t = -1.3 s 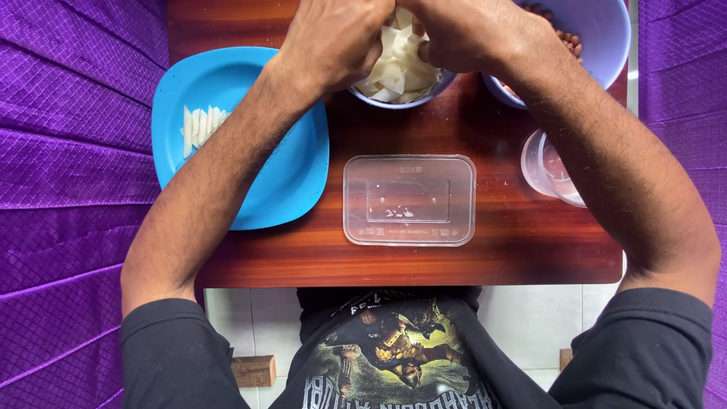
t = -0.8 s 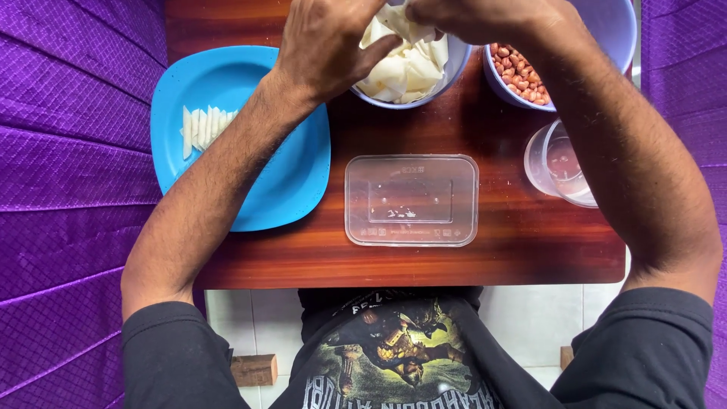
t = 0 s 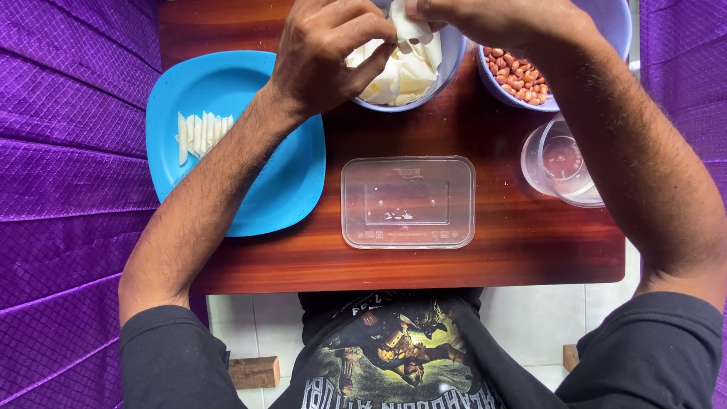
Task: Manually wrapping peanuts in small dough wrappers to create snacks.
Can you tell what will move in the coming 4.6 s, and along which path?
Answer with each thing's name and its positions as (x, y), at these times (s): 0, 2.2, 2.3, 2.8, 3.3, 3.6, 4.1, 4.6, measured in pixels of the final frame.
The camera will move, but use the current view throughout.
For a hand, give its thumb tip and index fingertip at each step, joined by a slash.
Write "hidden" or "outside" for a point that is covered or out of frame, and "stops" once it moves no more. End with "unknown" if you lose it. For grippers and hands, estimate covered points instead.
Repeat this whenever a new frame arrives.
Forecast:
small white square dough wrapper: (411, 23) (384, 16) (392, 19) (397, 15) (383, 57) (386, 36) (401, 66) (408, 143)
left hand: (390, 29)/(388, 38) (394, 13)/(356, 14) (386, 17)/(369, 7) (387, 11)/(382, 13) (393, 21)/(385, 36) (370, 16)/(366, 35) (378, 61)/(372, 68) (388, 151)/(376, 128)
right hand: (418, 8)/(426, 19) outside/(399, 11) (407, 6)/(398, 24) (403, 16)/(399, 28) (383, 74)/(408, 71) (394, 41)/(399, 40) (412, 64)/(409, 81) (409, 129)/(401, 105)

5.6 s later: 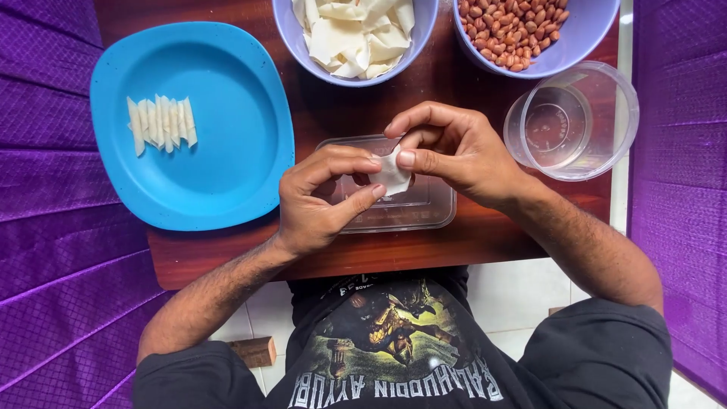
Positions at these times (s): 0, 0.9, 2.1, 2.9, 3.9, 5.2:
small white square dough wrapper: (392, 173) (382, 151) (388, 151) (398, 146) (390, 143) (365, 161)
left hand: (384, 187)/(375, 169) (373, 165)/(368, 145) (379, 189)/(376, 140) (383, 207)/(390, 154) (400, 203)/(402, 169) (373, 165)/(382, 148)
right hand: (402, 159)/(391, 135) (393, 160)/(385, 116) (397, 165)/(388, 108) (400, 137)/(385, 137) (397, 137)/(395, 112) (389, 178)/(376, 178)

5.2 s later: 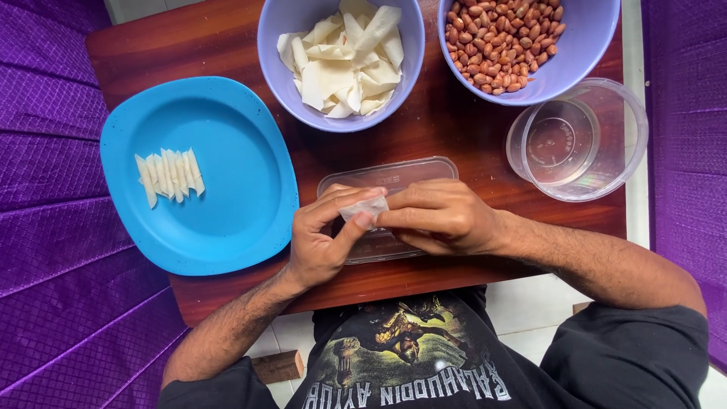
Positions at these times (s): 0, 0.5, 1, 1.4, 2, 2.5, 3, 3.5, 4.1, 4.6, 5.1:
small white square dough wrapper: (365, 209) (369, 216) (382, 229) (388, 212) (388, 220) (387, 222) (379, 222) (376, 205) (379, 221) (388, 215) (385, 219)
left hand: (372, 212)/(380, 193) (371, 210)/(362, 174) (386, 220)/(375, 181) (374, 209)/(371, 176) (379, 216)/(373, 184) (381, 220)/(377, 194) (379, 214)/(377, 216) (360, 202)/(360, 207) (376, 213)/(375, 211) (377, 224)/(375, 223) (376, 211)/(373, 206)
right hand: (389, 223)/(377, 225) (388, 214)/(382, 188) (380, 214)/(378, 211) (390, 190)/(386, 190) (377, 210)/(383, 213) (381, 211)/(386, 216) (379, 222)/(401, 216) (389, 198)/(391, 199) (384, 215)/(384, 214) (389, 203)/(389, 201) (379, 207)/(374, 202)

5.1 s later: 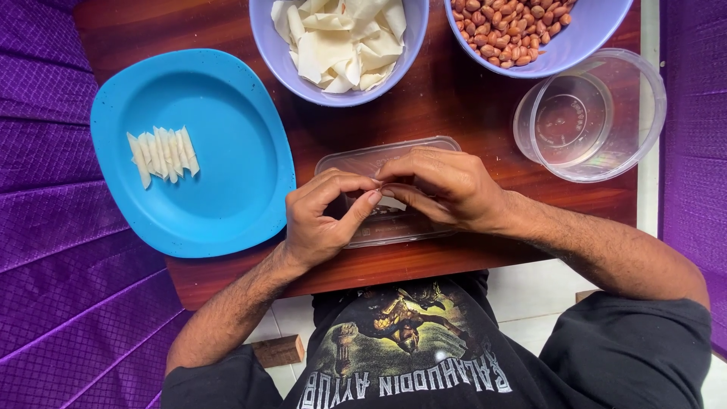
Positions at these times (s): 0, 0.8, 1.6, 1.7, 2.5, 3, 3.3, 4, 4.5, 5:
clear rectangular plastic lid: (390, 193) (390, 193) (390, 193) (390, 193) (390, 193) (390, 193) (390, 193) (390, 193) (389, 174) (391, 174)
left hand: (378, 190)/(375, 185) (358, 183)/(358, 178) (376, 193)/(376, 185) (372, 192)/(371, 184) (376, 191)/(369, 182) (365, 185)/(360, 176) (364, 191)/(356, 183) (369, 190)/(359, 150) (375, 194)/(372, 167) (367, 192)/(362, 165)
right hand: (382, 186)/(376, 180) (380, 199)/(374, 173) (384, 196)/(393, 204) (387, 192)/(394, 201) (388, 188)/(383, 185) (387, 182)/(384, 175) (396, 173)/(390, 167) (387, 177)/(390, 183) (391, 170)/(395, 175) (387, 187)/(379, 186)

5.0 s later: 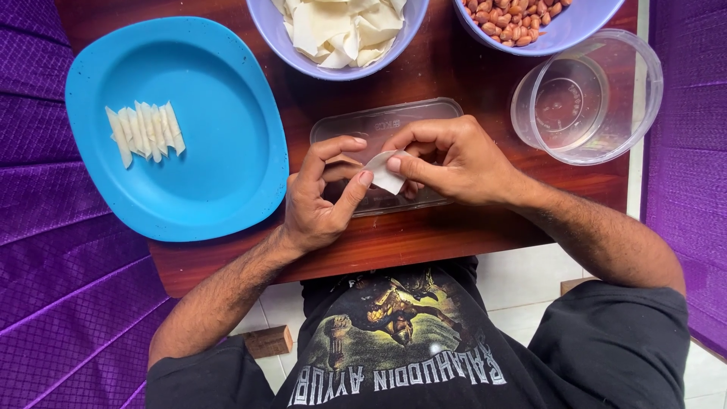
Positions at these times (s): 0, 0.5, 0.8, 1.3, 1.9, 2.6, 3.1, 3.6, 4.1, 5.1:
small white square dough wrapper: (387, 172) (388, 168) (384, 158) (386, 158) (388, 157) (388, 157) (396, 157) stops
left hand: (367, 172)/(363, 143) (367, 170)/(363, 140) (368, 172)/(364, 152) (398, 189)/(388, 176) (397, 183)/(394, 175) (401, 185)/(401, 173) (408, 191)/(407, 176) (425, 209)/(425, 190) outside outside
right hand: (388, 166)/(380, 165) (404, 163)/(384, 148) (404, 154)/(385, 131) (402, 156)/(397, 132) (401, 156)/(404, 140) (410, 153)/(408, 146) (413, 168)/(405, 163) (561, 53)/(527, 30) (520, 20)/outside outside

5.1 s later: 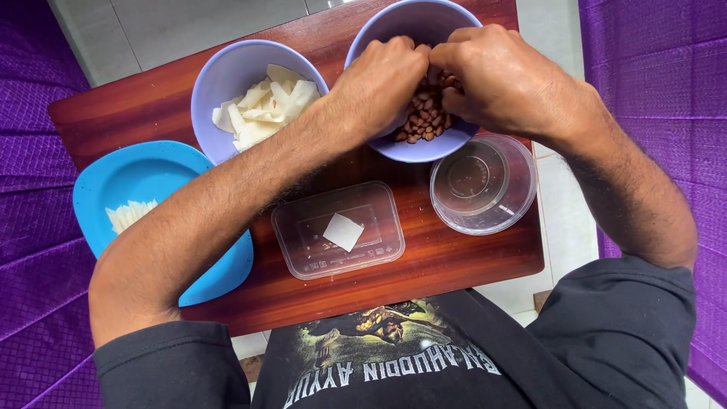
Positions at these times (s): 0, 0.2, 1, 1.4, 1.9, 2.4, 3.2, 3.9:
left hand: (397, 82)/(413, 68) (401, 71)/(413, 60) (392, 88)/(397, 77) (368, 86)/(380, 76) (373, 85)/(380, 87) (377, 87)/(383, 88) (416, 116)/(454, 64) (386, 78)/(390, 77)
right hand: (455, 94)/(448, 81) (455, 93)/(456, 87) (453, 88)/(453, 88) (417, 95)/(420, 88) (441, 91)/(452, 86) (408, 101)/(416, 91) (472, 55)/(471, 47) (442, 67)/(439, 59)

